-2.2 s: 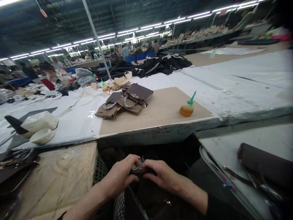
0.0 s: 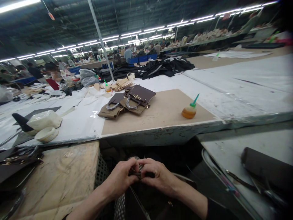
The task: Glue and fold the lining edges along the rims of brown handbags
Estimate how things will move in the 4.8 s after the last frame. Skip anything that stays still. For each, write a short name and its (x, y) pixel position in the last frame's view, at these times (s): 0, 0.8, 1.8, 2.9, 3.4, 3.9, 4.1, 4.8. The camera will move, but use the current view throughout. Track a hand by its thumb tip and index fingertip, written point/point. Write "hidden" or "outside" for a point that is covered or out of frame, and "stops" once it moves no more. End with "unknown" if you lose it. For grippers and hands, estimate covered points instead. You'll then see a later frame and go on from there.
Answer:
brown handbag with olive lining: (147, 200) (152, 201) (151, 199) (150, 197) (150, 202) (150, 197) (152, 195) (148, 193)
left hand: (135, 179)/(137, 175) (145, 181)/(151, 179) (141, 174)/(144, 176) (142, 173)/(145, 175) (140, 175)/(142, 173) (138, 174)/(139, 174) (141, 173)/(138, 170) (138, 176)/(137, 170)
right hand: (143, 181)/(142, 183) (149, 180)/(148, 186) (150, 177)/(152, 176) (151, 174)/(148, 171) (151, 174)/(149, 172) (151, 175)/(147, 176) (152, 174)/(147, 175) (143, 174)/(141, 176)

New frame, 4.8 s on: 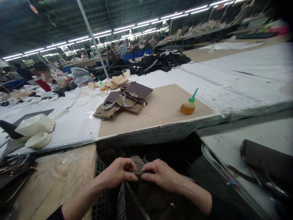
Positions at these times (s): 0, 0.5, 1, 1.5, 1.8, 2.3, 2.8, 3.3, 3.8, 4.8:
brown handbag with olive lining: (149, 199) (147, 198) (154, 205) (160, 203) (167, 201) (174, 198) (172, 198) (172, 201) stops
left hand: (138, 181)/(136, 174) (138, 177)/(138, 176) (139, 179)/(136, 184) (139, 178)/(137, 178) (158, 184)/(159, 178) (171, 178)/(174, 178) (171, 179)/(173, 178) (171, 180)/(173, 182) (174, 184)/(173, 182) (175, 183)/(178, 186)
right hand: (143, 178)/(141, 180) (142, 177)/(144, 183) (161, 185)/(157, 185) (182, 190)/(174, 187) (185, 191)/(174, 173) (188, 183)/(183, 179) (186, 181)/(183, 183) (191, 186)/(186, 189) (187, 185)/(186, 187) (187, 186)/(177, 179)

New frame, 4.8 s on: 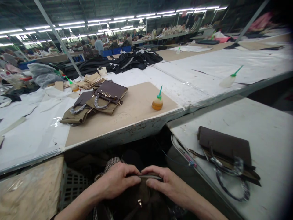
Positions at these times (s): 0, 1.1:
brown handbag with olive lining: (135, 199) (125, 209)
left hand: (139, 180)/(143, 182) (122, 181)/(116, 189)
right hand: (147, 181)/(141, 176) (144, 185)/(140, 190)

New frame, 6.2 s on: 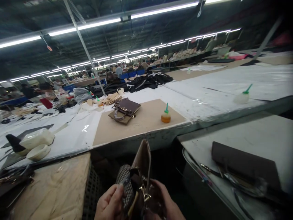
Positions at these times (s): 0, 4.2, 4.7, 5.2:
brown handbag with olive lining: (142, 186) hidden hidden (108, 188)

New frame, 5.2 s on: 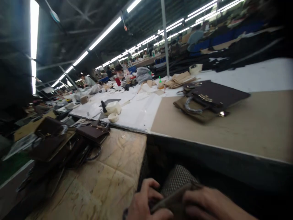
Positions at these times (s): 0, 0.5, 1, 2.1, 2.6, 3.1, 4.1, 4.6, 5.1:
brown handbag with olive lining: (176, 207) outside outside (175, 212) (174, 207) (174, 202) (195, 219) outside outside
left hand: (168, 219)/(160, 189) (168, 207)/(164, 204) (169, 210)/(167, 211) (166, 201)/(168, 200) unknown
right hand: (187, 207)/(187, 216) (202, 217)/(197, 214) (193, 203)/(199, 211) (182, 189)/(186, 198) unknown

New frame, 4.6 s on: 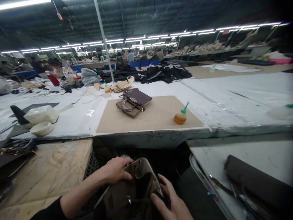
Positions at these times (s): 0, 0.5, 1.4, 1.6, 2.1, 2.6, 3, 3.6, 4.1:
brown handbag with olive lining: (133, 193) (142, 202) (140, 192) (141, 194) (142, 199) (140, 193) (138, 195) (142, 195) (146, 195)
left hand: (130, 177)/(133, 170) (119, 189)/(135, 170) (148, 187)/(146, 174) (148, 190)/(146, 181) (146, 197)/(146, 186) (145, 189)/(142, 184) (144, 190)/(140, 185) (142, 182)/(140, 180) (141, 180)/(138, 179)
right hand: (154, 196)/(156, 175) (175, 195)/(169, 187) (162, 187)/(158, 185) (166, 193)/(161, 184) (163, 193)/(160, 191) (160, 184)/(154, 182) (156, 184)/(154, 185) (157, 181)/(159, 186) (157, 184)/(157, 177)

